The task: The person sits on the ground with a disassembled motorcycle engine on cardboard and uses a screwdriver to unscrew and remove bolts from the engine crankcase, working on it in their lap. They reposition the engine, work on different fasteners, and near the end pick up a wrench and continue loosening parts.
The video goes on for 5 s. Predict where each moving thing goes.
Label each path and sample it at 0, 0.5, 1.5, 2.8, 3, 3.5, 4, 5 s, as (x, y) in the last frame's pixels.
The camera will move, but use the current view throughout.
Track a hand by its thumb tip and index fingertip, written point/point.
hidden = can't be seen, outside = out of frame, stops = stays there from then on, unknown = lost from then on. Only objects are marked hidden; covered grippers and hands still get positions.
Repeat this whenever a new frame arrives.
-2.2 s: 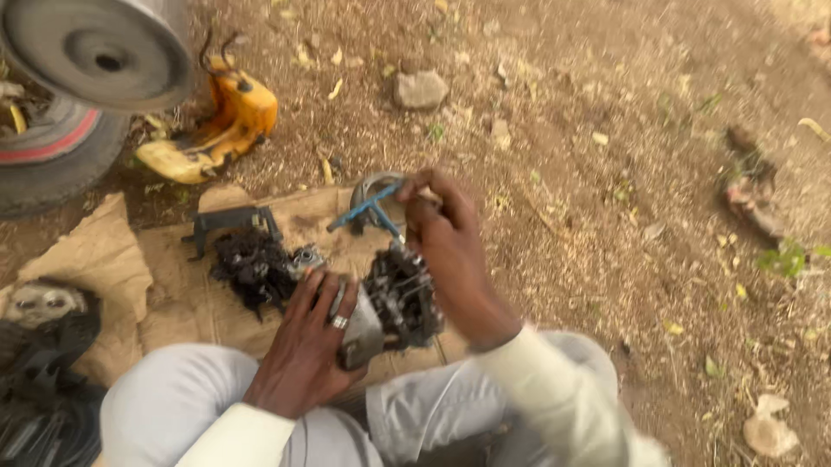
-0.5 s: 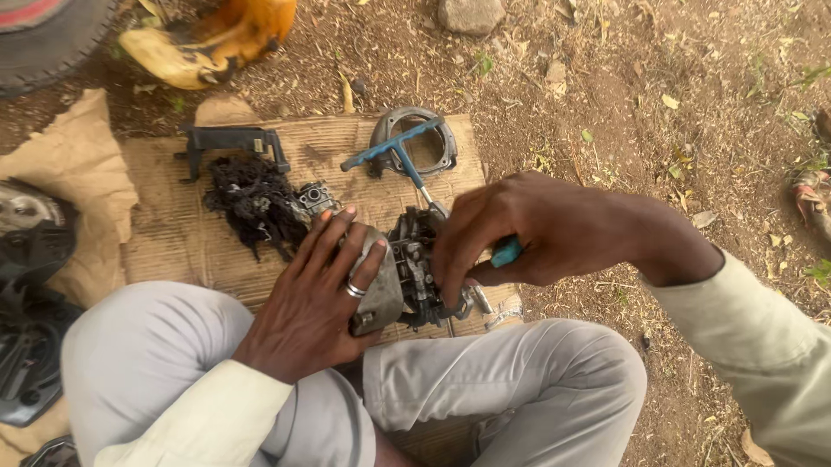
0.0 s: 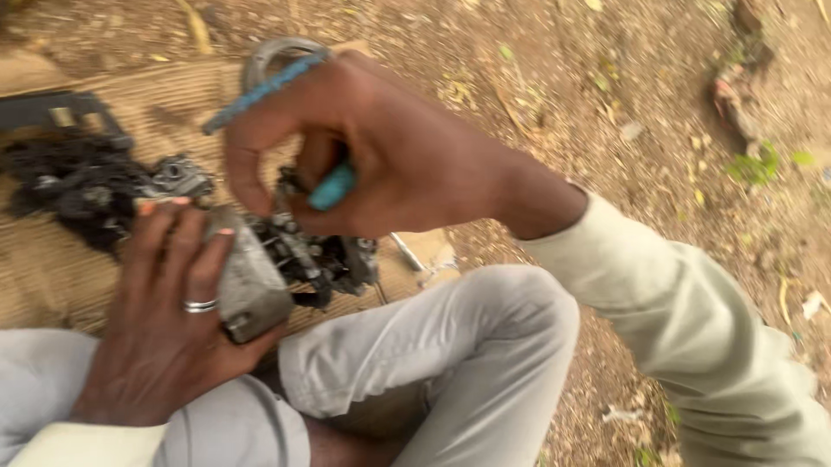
teal T-handle screwdriver: (332, 188) (323, 171) (428, 169) (460, 288) (423, 295) (374, 303) (396, 292) (394, 293)
grey metal engine crankcase: (286, 257) (288, 272) (291, 258) (286, 265) (287, 268) (280, 271) (278, 273) (274, 281)
left hand: (281, 326)/(222, 230) (278, 336)/(218, 241) (287, 342)/(235, 242) (285, 342)/(229, 246) (282, 346)/(230, 249) (275, 344)/(221, 250) (273, 346)/(217, 255) (259, 351)/(210, 255)
right hand: (301, 203)/(270, 207) (273, 194)/(277, 155) (351, 91)/(396, 166) (418, 211)/(449, 273) (365, 285)/(414, 268) (360, 305)/(290, 257) (402, 306)/(362, 249) (380, 306)/(338, 247)

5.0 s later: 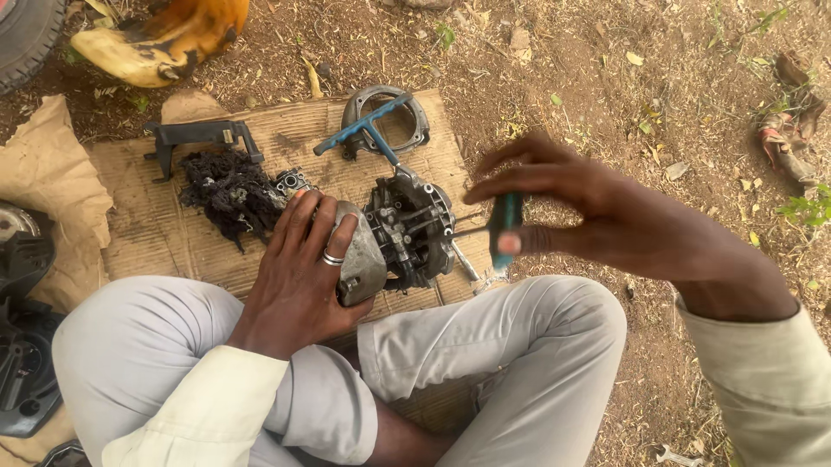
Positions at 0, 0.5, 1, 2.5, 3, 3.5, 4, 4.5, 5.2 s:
teal T-handle screwdriver: (503, 226) (506, 208) (492, 226) (514, 226) (485, 224) (501, 239) (478, 232) (512, 215) (497, 217)
right hand: (495, 230)/(461, 196) (507, 222)/(489, 188) (477, 214)/(446, 177) (499, 238)/(469, 203) (494, 201)/(482, 174) (484, 235)/(474, 211) (475, 234)/(449, 190) (490, 226)/(482, 182) (526, 199)/(490, 143)

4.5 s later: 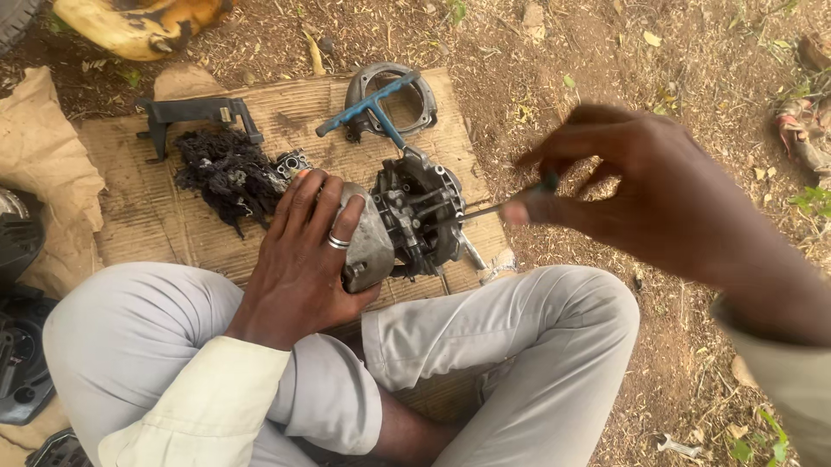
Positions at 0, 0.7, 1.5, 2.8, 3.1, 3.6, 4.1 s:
teal T-handle screwdriver: (535, 192) (521, 193) (548, 173) (527, 186) (529, 201) (524, 190) (519, 209)
left hand: (377, 287)/(360, 196) (377, 285)/(363, 197) (382, 271)/(364, 194) (380, 275)/(368, 192) (390, 271)/(370, 190) (383, 283)/(370, 196) (382, 284)/(368, 198)
right hand: (511, 204)/(503, 156) (553, 174)/(517, 110) (551, 152)/(545, 93) (570, 192)/(531, 137) (560, 221)/(518, 177) (524, 221)/(524, 196) (548, 208)/(534, 201)

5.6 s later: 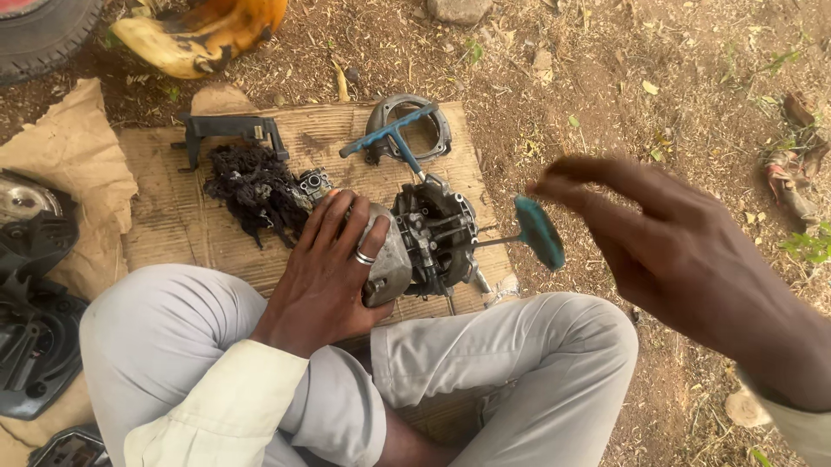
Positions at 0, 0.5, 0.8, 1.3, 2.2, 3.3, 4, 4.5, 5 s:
teal T-handle screwdriver: (535, 235) (535, 231) (530, 235) (519, 226) (531, 259) (523, 253) (516, 256) (522, 230) (543, 254)
left hand: (389, 306)/(384, 216) (392, 307)/(384, 217) (390, 306)/(384, 216) (389, 307)/(383, 218) (394, 307)/(386, 216) (401, 305)/(380, 218) (396, 315)/(377, 228) (399, 306)/(380, 214) (409, 309)/(392, 223)
right hand: (567, 230)/(547, 213) (550, 251)/(552, 230) (556, 230)/(538, 220) (529, 253)/(541, 232) (515, 229)/(507, 223) (509, 203)/(488, 196) (529, 212)/(512, 225) (497, 173)/(500, 178) (540, 197)/(547, 211)

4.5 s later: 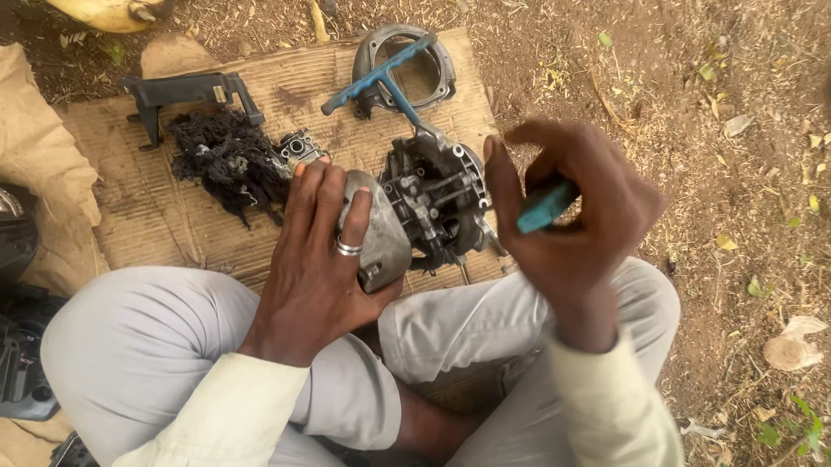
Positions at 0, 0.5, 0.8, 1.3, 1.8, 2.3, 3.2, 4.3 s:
teal T-handle screwdriver: (544, 208) (572, 235) (583, 238) (619, 249) (540, 190) (463, 219) (497, 133) (477, 170)
left hand: (402, 288)/(367, 190) (414, 292)/(382, 201) (409, 299)/(381, 207) (413, 294)/(377, 207) (402, 293)/(374, 202) (402, 294)/(374, 203) (399, 296)/(374, 201) (408, 273)/(378, 178)
right hand: (508, 132)/(513, 139) (568, 159)/(577, 178) (589, 170)/(589, 173) (631, 161)/(641, 157) (540, 109)/(538, 106) (456, 192)/(423, 151) (476, 140)/(476, 97) (471, 169)/(447, 127)

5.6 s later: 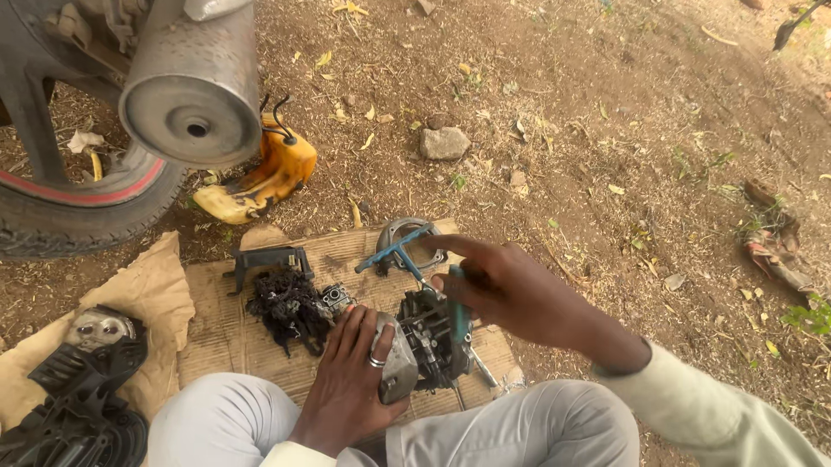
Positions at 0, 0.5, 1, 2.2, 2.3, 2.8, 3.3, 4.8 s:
teal T-handle screwdriver: (456, 304) (450, 307) (452, 283) (455, 308) (447, 307) (455, 301) (453, 286) (446, 303)
right hand: (448, 311)/(426, 274) (439, 317)/(420, 287) (442, 293)/(425, 264) (444, 289)/(434, 276) (436, 303)/(417, 273) (445, 305)/(430, 289) (443, 286)/(432, 267) (445, 324)/(421, 272)

